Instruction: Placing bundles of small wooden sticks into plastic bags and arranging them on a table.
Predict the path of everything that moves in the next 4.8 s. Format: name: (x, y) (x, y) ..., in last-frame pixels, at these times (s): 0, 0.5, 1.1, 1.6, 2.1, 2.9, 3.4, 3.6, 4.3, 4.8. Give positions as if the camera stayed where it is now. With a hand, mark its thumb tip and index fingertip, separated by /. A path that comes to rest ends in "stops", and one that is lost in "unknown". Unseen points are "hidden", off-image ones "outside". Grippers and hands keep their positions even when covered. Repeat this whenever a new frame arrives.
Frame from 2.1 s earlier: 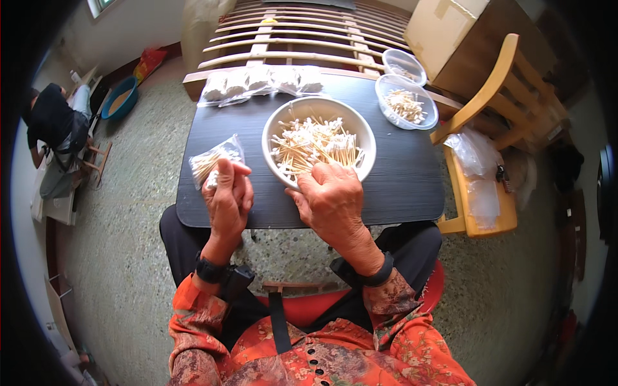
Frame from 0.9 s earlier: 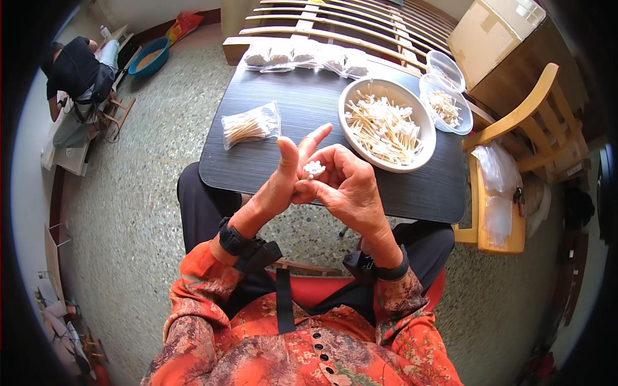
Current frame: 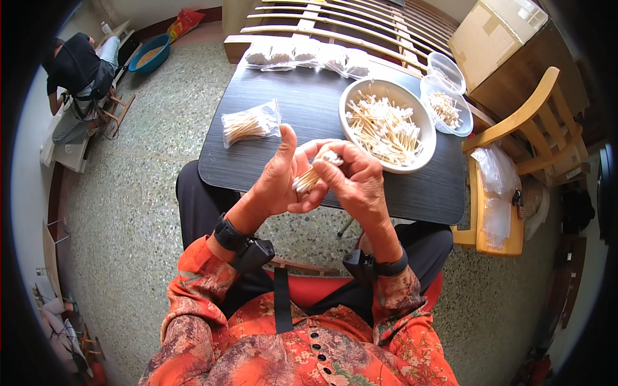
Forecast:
bundle of cotton swabs: (317, 172) (320, 161) (341, 150) (342, 153) (336, 149) (359, 146) (358, 151) (358, 149) (329, 161) (326, 161)
left hand: (280, 124)/(343, 149) (271, 125)/(328, 145) (328, 153)/(337, 140) (322, 150)/(334, 147) (314, 146)/(327, 144) (336, 153)/(346, 149) (341, 159)/(353, 150) (340, 156)/(351, 151) (274, 140)/(270, 109) (247, 140)/(249, 106)
right hand: (318, 164)/(316, 156) (324, 155)/(326, 145) (344, 148)/(347, 141) (342, 152)/(346, 145) (330, 158)/(331, 144) (353, 148)/(349, 147) (352, 155)/(350, 149) (346, 156)/(345, 147) (320, 166)/(323, 159) (315, 169)/(317, 163)

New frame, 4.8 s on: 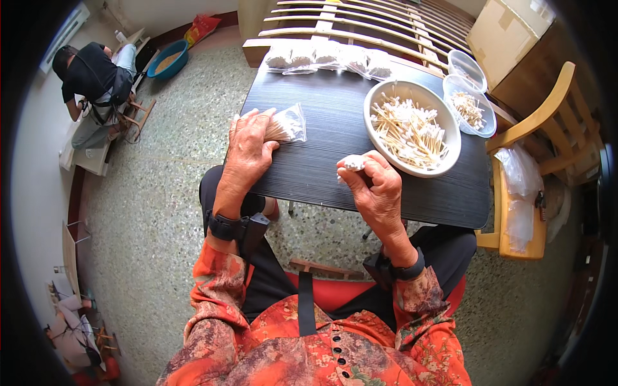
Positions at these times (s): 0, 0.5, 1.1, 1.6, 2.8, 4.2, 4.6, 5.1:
bundle of cotton swabs: (351, 165) (351, 175) (354, 177) (358, 174) (345, 178) (348, 174) (349, 178) (349, 181)
clear plastic bag of cotton swabs: (281, 126) (305, 156) (302, 150) (307, 143) stops
left hand: (272, 144)/(273, 110) (287, 155)/(303, 142) (326, 178)/(318, 167) (347, 187)/(343, 175) (343, 183)/(343, 175) (337, 172)/(345, 168) (343, 177)/(345, 170) (340, 180)/(342, 175)
right hand: (340, 173)/(343, 166) (343, 180)/(341, 172) (347, 182)/(343, 177) (358, 177)/(351, 172) (357, 179)/(355, 177) (357, 182)/(355, 175) (358, 180)/(352, 171) (358, 185)/(351, 177)

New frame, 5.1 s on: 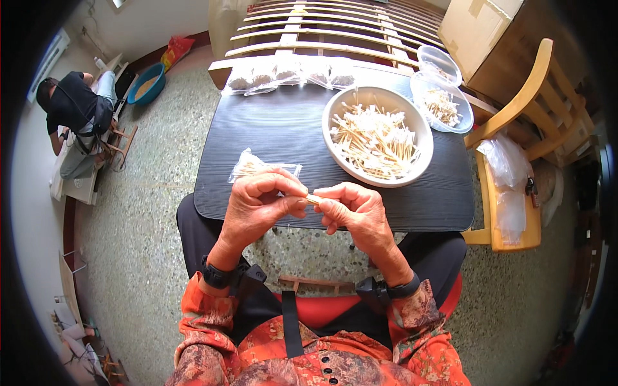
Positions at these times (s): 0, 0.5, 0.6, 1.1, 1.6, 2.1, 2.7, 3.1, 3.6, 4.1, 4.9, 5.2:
bundle of cotton swabs: (313, 200) (311, 197) (314, 194) (315, 189) (320, 182) (339, 171) (326, 177) (310, 177) (277, 167) (279, 174) (274, 169) (266, 171)
clear plastic bag of cotton swabs: (261, 167) (261, 167) (261, 167) (261, 167) (261, 167) (268, 172) (266, 163) (258, 163) (247, 161) (258, 167) stops
left hand: (302, 200)/(304, 195) (301, 201)/(301, 194) (303, 199)/(303, 193) (304, 197)/(302, 189) (300, 184)/(300, 172) (295, 192)/(279, 182) (272, 174)/(265, 175) (253, 177)/(252, 172) (246, 165)/(243, 160) (250, 163)/(251, 162) (255, 170)/(254, 165) (255, 172)/(254, 167)
right hand: (322, 204)/(317, 195) (324, 198)/(321, 189) (327, 196)/(324, 188) (331, 190)/(327, 180) (342, 185)/(341, 180) (357, 177)/(358, 173) (344, 183)/(346, 180) (327, 183)/(329, 180) (296, 172)/(299, 170) (293, 179)/(297, 175) (288, 176)/(292, 172) (275, 176)/(281, 169)

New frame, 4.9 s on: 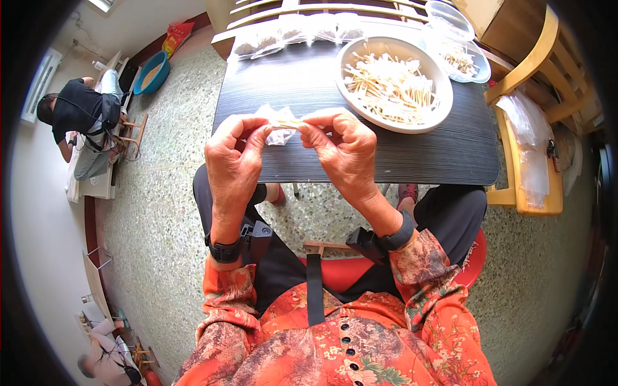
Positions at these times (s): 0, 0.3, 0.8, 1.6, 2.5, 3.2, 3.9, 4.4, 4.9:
clear plastic bag of cotton swabs: (276, 125) (273, 126) (278, 122) (285, 130) (295, 129) (292, 131) (289, 137) stops
left hand: (267, 128)/(266, 123) (268, 130)/(266, 124) (294, 140)/(294, 131) (265, 120)/(264, 107) (294, 143)/(291, 114) (303, 143)/(287, 107) (297, 152)/(286, 123) (292, 146)/(283, 129) (298, 155)/(284, 113)
right hand: (302, 131)/(307, 126) (289, 132)/(294, 124) (300, 131)/(305, 126) (306, 130)/(311, 124) (319, 126)/(319, 110) (313, 132)/(319, 110) (318, 123)/(328, 126) (324, 123)/(333, 124) (329, 120)/(338, 119)

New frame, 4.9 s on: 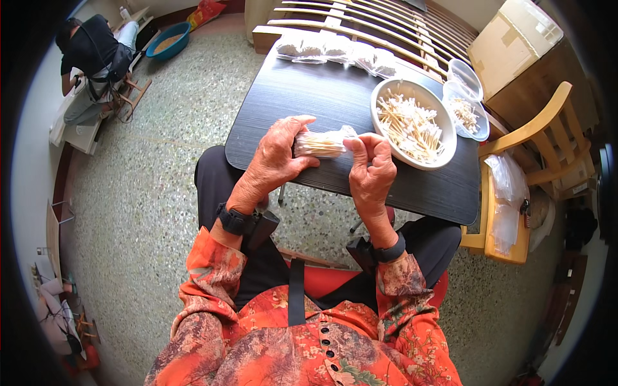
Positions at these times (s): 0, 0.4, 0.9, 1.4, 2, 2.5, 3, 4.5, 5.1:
clear plastic bag of cotton swabs: (323, 143) (328, 149) (324, 147) (327, 144) (330, 143) (337, 141) (330, 150) stops
left hand: (313, 162)/(314, 120) (323, 160)/(319, 137) (322, 160)/(316, 139) (324, 158)/(326, 135) (309, 146)/(315, 125) (315, 135)/(319, 106) (324, 135)/(332, 122) (357, 371)/(365, 373) (362, 385)/outside
right hand: (354, 139)/(361, 140) (350, 140)/(355, 141) (352, 142)/(358, 144) (343, 146)/(349, 146) (343, 141)/(349, 144) (345, 169)/(358, 162) (404, 303)/(406, 300) (351, 368)/(350, 367) (357, 357)/(361, 355)

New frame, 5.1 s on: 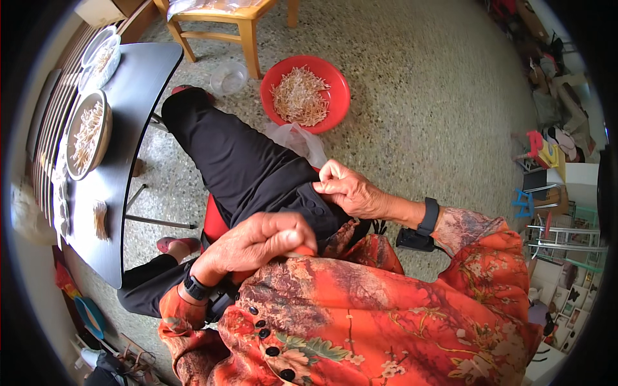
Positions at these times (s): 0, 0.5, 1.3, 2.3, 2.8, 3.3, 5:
left hand: (303, 233)/(312, 246) (304, 216)/(325, 202) (305, 217)/(317, 205) (315, 236)/(328, 219) (317, 236)/(328, 218) (276, 194)/(288, 167) (270, 185)/(274, 167)
right hand: (318, 199)/(318, 192) (313, 220)/(303, 192) (303, 208)/(291, 160) (323, 224)/(318, 213) (321, 200)/(300, 179) (314, 218)/(304, 173) (323, 209)/(309, 178)

